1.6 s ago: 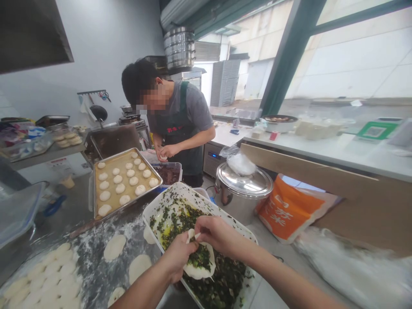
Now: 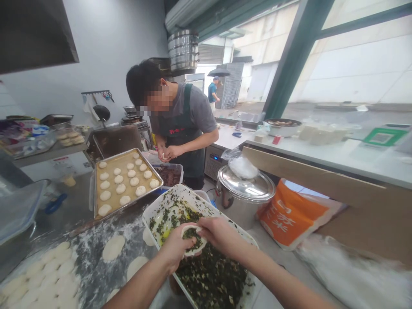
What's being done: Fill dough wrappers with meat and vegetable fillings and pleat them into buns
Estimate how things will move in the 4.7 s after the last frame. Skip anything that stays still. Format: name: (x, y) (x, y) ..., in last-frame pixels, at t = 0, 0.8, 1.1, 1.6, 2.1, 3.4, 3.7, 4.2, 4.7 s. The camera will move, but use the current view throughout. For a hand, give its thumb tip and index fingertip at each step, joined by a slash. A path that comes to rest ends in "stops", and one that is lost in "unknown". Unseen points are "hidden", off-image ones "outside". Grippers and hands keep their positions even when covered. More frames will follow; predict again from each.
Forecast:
vegetable-filled pleated bun: (192, 239) (193, 242) (192, 230) (196, 236) (199, 244) (197, 239) (198, 238) (198, 235) (199, 244)
left hand: (200, 242)/(199, 226) (195, 246)/(202, 232) (195, 232)/(196, 218) (201, 233)/(201, 226) (204, 236)/(205, 237) (197, 231)/(199, 224) (197, 228)/(202, 222) (190, 215)/(199, 219) unknown
right hand: (203, 231)/(202, 234) (200, 232)/(200, 234) (201, 224)/(200, 227) (205, 231)/(199, 223) (205, 233)/(204, 231) (202, 230)/(202, 232) (203, 229)/(201, 229) (204, 227)/(205, 231) (207, 241)/(201, 235)

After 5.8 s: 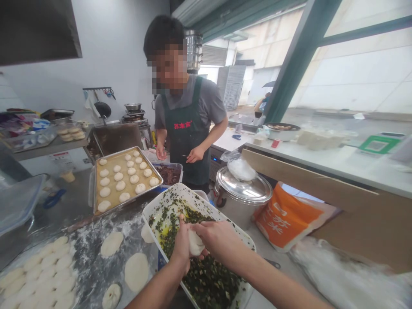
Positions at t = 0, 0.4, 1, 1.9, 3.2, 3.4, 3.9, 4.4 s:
vegetable-filled pleated bun: (196, 242) (197, 245) (201, 246) (195, 246) (189, 241) (188, 235) (185, 238) (184, 235)
left hand: (182, 217)/(201, 228) (185, 219)/(200, 232) (189, 223)/(205, 231) (182, 225)/(197, 229) (177, 217)/(193, 226) (175, 217)/(193, 221) (174, 217)/(194, 230) (171, 217)/(191, 221)
right hand: (204, 241)/(198, 235) (208, 243)/(205, 241) (212, 242)/(211, 244) (206, 235)/(207, 241) (198, 234)/(198, 239) (199, 226)/(199, 233) (196, 227)/(195, 235) (194, 225)/(192, 231)

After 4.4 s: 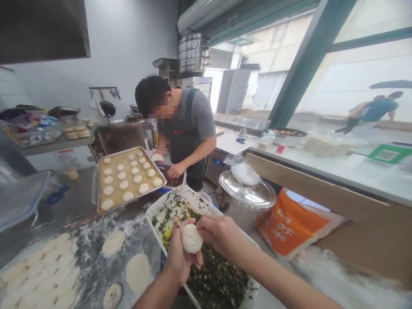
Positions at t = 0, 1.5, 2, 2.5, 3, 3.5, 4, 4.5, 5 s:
vegetable-filled pleated bun: (191, 239) (190, 239) (190, 238) (191, 242) (193, 245) (193, 242) (195, 248) stops
left hand: (178, 220)/(198, 224) (181, 222)/(197, 232) (181, 220)/(197, 231) (181, 216)/(196, 229) (186, 218)/(203, 236) (185, 218)/(203, 237) (186, 222)/(204, 245) stops
right hand: (202, 229)/(200, 234) (202, 229)/(198, 235) (200, 231)/(198, 237) (200, 234)/(199, 238) (202, 239)/(202, 243) (202, 235)/(205, 241) (204, 239)/(204, 243) (202, 238)/(203, 242) (208, 243)/(204, 244)

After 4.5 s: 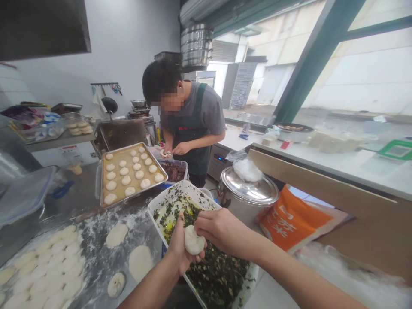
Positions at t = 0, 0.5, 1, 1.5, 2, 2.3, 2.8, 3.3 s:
vegetable-filled pleated bun: (194, 240) (195, 239) (195, 240) (192, 238) (183, 239) (173, 245) (141, 273) (129, 292)
left hand: (184, 215)/(202, 235) (184, 214)/(202, 236) (184, 214)/(203, 236) (181, 213)/(199, 231) (171, 219)/(191, 232) (158, 228)/(179, 238) (120, 255)/(139, 259) (113, 273)/(134, 269)
right hand: (201, 231)/(202, 235) (207, 236)/(203, 237) (204, 231)/(200, 235) (205, 231)/(201, 233) (193, 228)/(191, 234) (181, 231)/(176, 235) (135, 272)/(135, 278) outside/(111, 280)

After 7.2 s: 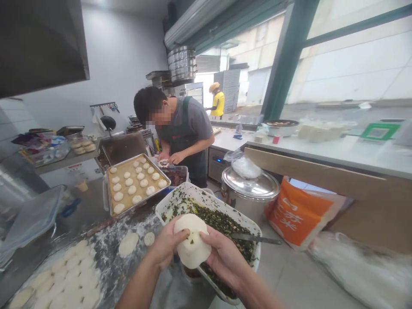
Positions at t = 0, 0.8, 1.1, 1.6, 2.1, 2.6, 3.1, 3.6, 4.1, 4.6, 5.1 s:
round dough wrapper: (192, 240) (184, 225) (182, 226) (183, 226) (183, 226) (197, 230) (193, 225) (182, 224) (183, 227) (195, 224) (193, 225)
metal filling spatula: (254, 238) (246, 240) (245, 241) (240, 222) (230, 246) (222, 227) (208, 231) (228, 222) (223, 242) (207, 226) (200, 229)
left hand: (190, 230)/(190, 216) (183, 233)/(183, 212) (182, 223)/(183, 214) (175, 218)/(178, 210) (178, 221)/(179, 214) (188, 218)/(194, 213) (184, 213)/(189, 211) (174, 216)/(179, 212) (174, 217)/(179, 212) (185, 215)/(192, 210) (182, 213)/(189, 210)
right hand: (202, 232)/(192, 222) (256, 238)/(253, 236) (263, 237)/(258, 239) (241, 219)/(240, 221) (233, 236)/(226, 239) (227, 218)/(219, 220) (234, 233)/(212, 225) (236, 223)/(222, 220) (226, 231)/(223, 236) (219, 223)/(208, 219) (227, 234)/(205, 223)

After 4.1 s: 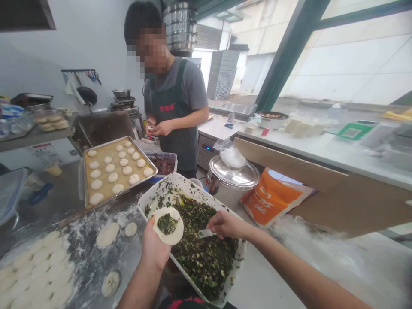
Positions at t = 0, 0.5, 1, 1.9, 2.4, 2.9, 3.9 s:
round dough wrapper: (168, 226) (182, 225) (179, 226) (169, 228) (171, 225) stops
metal filling spatula: (207, 233) (194, 219) (185, 223) (207, 234) (214, 227) (187, 226) (233, 220)
left hand: (158, 215)/(165, 208) (171, 213)/(180, 208) (167, 212)/(176, 207) (161, 217)/(168, 210) (163, 215)/(169, 208) (165, 214)/(175, 209) (164, 213)/(174, 211)
right hand: (214, 230)/(210, 234) (210, 226)/(197, 219) (218, 238)/(194, 225) (217, 232)/(208, 235) (223, 228)/(216, 231) (210, 238)/(191, 225) (246, 230)/(241, 238)

